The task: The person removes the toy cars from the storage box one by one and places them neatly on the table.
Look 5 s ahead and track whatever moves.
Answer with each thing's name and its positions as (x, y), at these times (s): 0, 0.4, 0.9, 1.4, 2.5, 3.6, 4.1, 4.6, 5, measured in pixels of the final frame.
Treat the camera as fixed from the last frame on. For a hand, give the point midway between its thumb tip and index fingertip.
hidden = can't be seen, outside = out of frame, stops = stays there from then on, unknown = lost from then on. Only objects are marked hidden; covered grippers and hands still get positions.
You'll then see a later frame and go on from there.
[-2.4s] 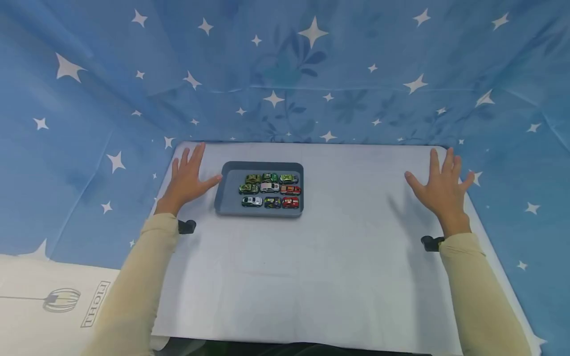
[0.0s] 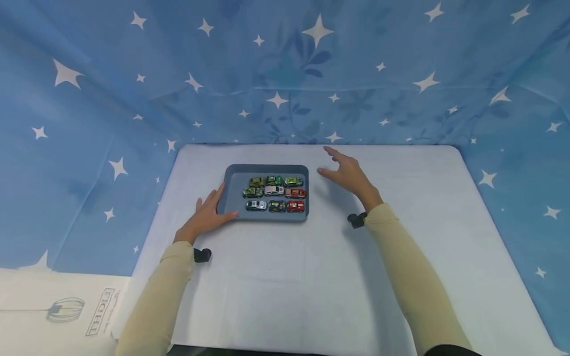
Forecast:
olive green toy car: (256, 182) (256, 182) (256, 182) (256, 182) (251, 176) (279, 163) (299, 162) (318, 165) (323, 172)
right hand: (326, 159) (290, 159) (258, 160) (254, 170) (253, 174) (280, 164) (302, 162) (321, 166) (327, 173)

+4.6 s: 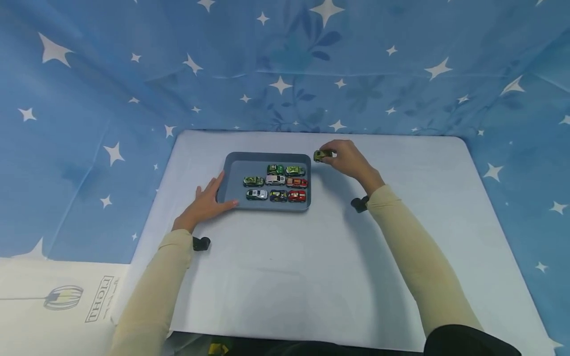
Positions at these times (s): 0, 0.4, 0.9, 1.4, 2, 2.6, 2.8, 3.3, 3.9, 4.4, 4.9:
olive green toy car: (322, 155) (327, 163) (329, 171) stops
right hand: (325, 156) (330, 164) (333, 171) (331, 173) (330, 173) (327, 159) (323, 154) (303, 146) (267, 147) (250, 160) (249, 177)

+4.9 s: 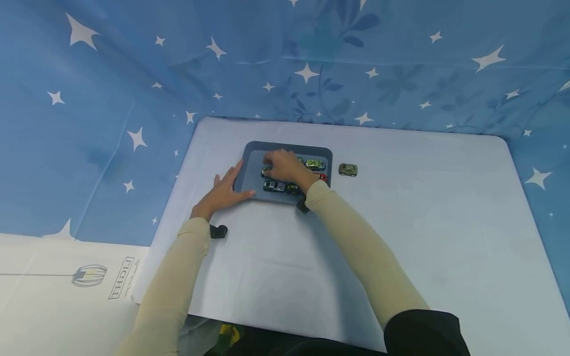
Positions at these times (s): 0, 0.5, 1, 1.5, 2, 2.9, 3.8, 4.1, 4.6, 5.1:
lime green patterned toy car: (268, 172) (269, 173) (268, 173) (268, 170) (281, 169) (310, 169) (347, 176) (350, 181) stops
right hand: (268, 169) (273, 173) (272, 172) (270, 170) (282, 170) (315, 169) (351, 176) (354, 182) stops

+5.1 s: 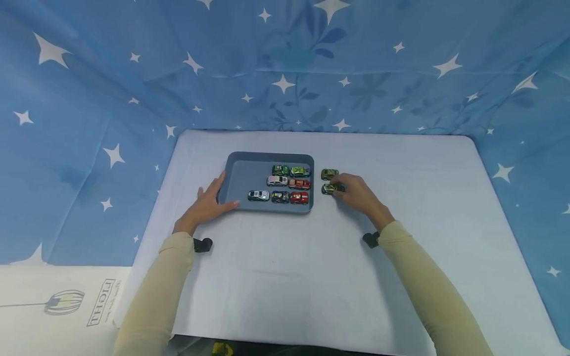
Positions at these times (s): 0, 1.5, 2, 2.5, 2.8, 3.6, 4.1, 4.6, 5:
right hand: (337, 189) (332, 180) (321, 173) (307, 168) (294, 167) (258, 168) (251, 177) (252, 188) (255, 193)

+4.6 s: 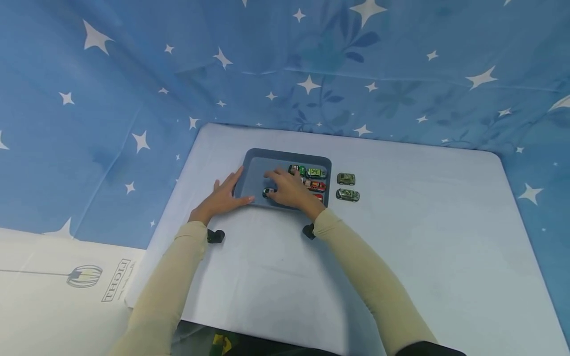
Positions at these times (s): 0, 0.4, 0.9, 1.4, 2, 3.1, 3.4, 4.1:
silver and green toy car: (271, 194) (271, 193) (271, 192) (270, 193) (270, 188) (307, 180) (318, 181) (344, 189)
right hand: (268, 185) (271, 191) (273, 193) (272, 193) (272, 189) (311, 180) (321, 182) (345, 190)

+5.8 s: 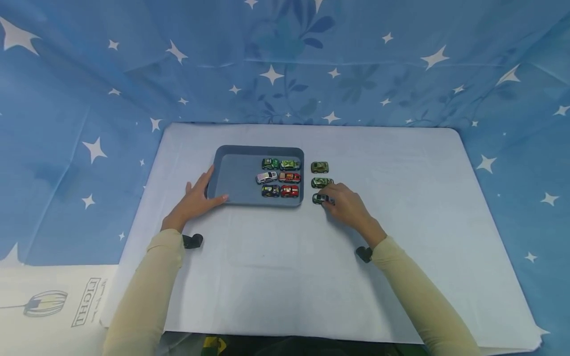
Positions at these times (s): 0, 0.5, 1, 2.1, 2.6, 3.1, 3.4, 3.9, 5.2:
right hand: (325, 199) (325, 199) (328, 191) (309, 165) (286, 158) (273, 159) (270, 163) (269, 168) (272, 163)

